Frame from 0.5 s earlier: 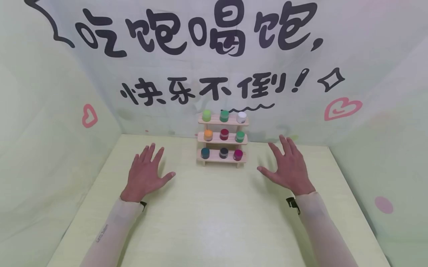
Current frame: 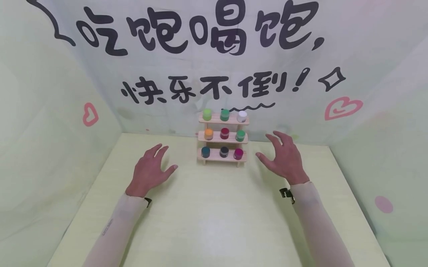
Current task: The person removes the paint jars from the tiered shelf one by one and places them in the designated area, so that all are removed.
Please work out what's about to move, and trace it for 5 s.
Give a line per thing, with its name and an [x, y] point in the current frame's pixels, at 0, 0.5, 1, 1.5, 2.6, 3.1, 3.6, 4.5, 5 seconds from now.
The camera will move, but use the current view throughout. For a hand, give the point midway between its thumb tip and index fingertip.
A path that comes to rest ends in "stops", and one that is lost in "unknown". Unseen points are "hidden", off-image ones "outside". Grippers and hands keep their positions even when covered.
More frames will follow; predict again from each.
white paint jar: [242, 116] [242, 116] [242, 116] [242, 116] [242, 116] [242, 116] [241, 125] [229, 153] [217, 166]
left hand: [171, 157] [177, 156] [185, 154] [193, 153] [201, 153] stops
right hand: [264, 145] [258, 136] [254, 125] [249, 115] [242, 114] [243, 115] [241, 123] [229, 152] [216, 167]

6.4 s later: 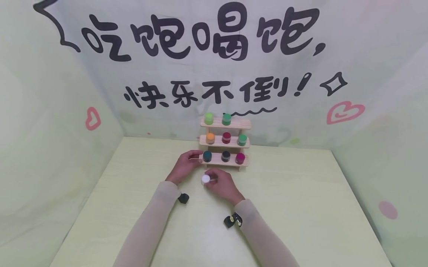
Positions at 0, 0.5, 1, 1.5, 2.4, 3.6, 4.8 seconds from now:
green paint jar: [227, 119] [227, 119] [227, 119] [227, 119] [226, 119] [229, 125] [228, 148]
right hand: [205, 180] [208, 174] [216, 159] [225, 136] [229, 118] [229, 123] [227, 147]

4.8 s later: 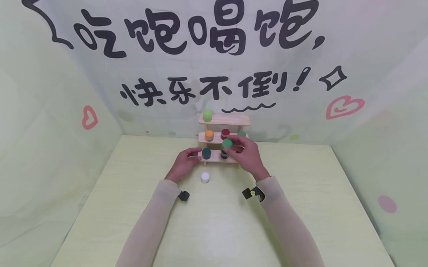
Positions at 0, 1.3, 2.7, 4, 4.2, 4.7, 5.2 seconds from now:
green paint jar: [227, 145] [223, 172] [222, 177] stops
right hand: [226, 144] [222, 173] [222, 177] [218, 150] [218, 144] [217, 126] [213, 114]

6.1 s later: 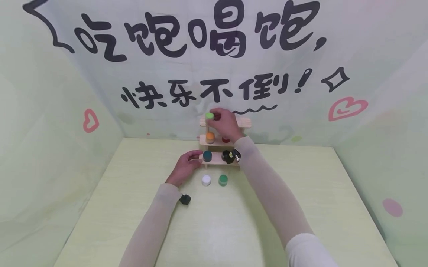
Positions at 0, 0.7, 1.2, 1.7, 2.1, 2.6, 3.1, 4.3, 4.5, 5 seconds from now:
lime green paint jar: [209, 117] [216, 124] [222, 135] [233, 151] [239, 162] [241, 172] [240, 180] stops
right hand: [208, 116] [216, 122] [222, 133] [233, 148] [240, 160] [242, 170] [242, 179] [241, 174] [242, 171] [244, 164]

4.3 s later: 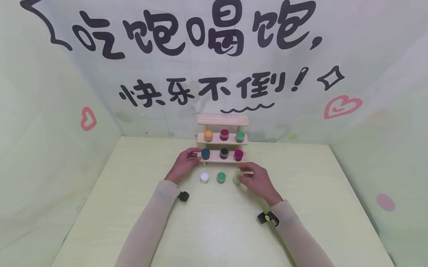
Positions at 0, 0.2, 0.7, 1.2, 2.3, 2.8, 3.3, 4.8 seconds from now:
green paint jar: [240, 136] [240, 136] [240, 136] [240, 136] [239, 137] [239, 142] [237, 149] [217, 175]
right hand: [239, 172] [240, 169] [242, 161] [246, 146] [239, 136] [239, 141] [236, 147] [217, 175]

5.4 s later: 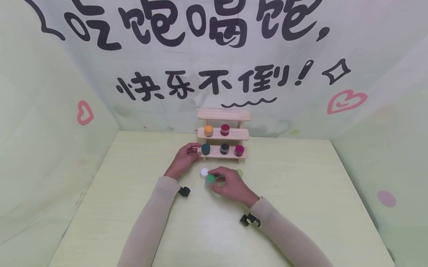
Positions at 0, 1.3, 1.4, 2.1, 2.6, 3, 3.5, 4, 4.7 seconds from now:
green paint jar: [210, 180] [203, 191] stops
right hand: [210, 181] [203, 192] [203, 191] [209, 177] [215, 163] [219, 152] [227, 135] [228, 129] [224, 129]

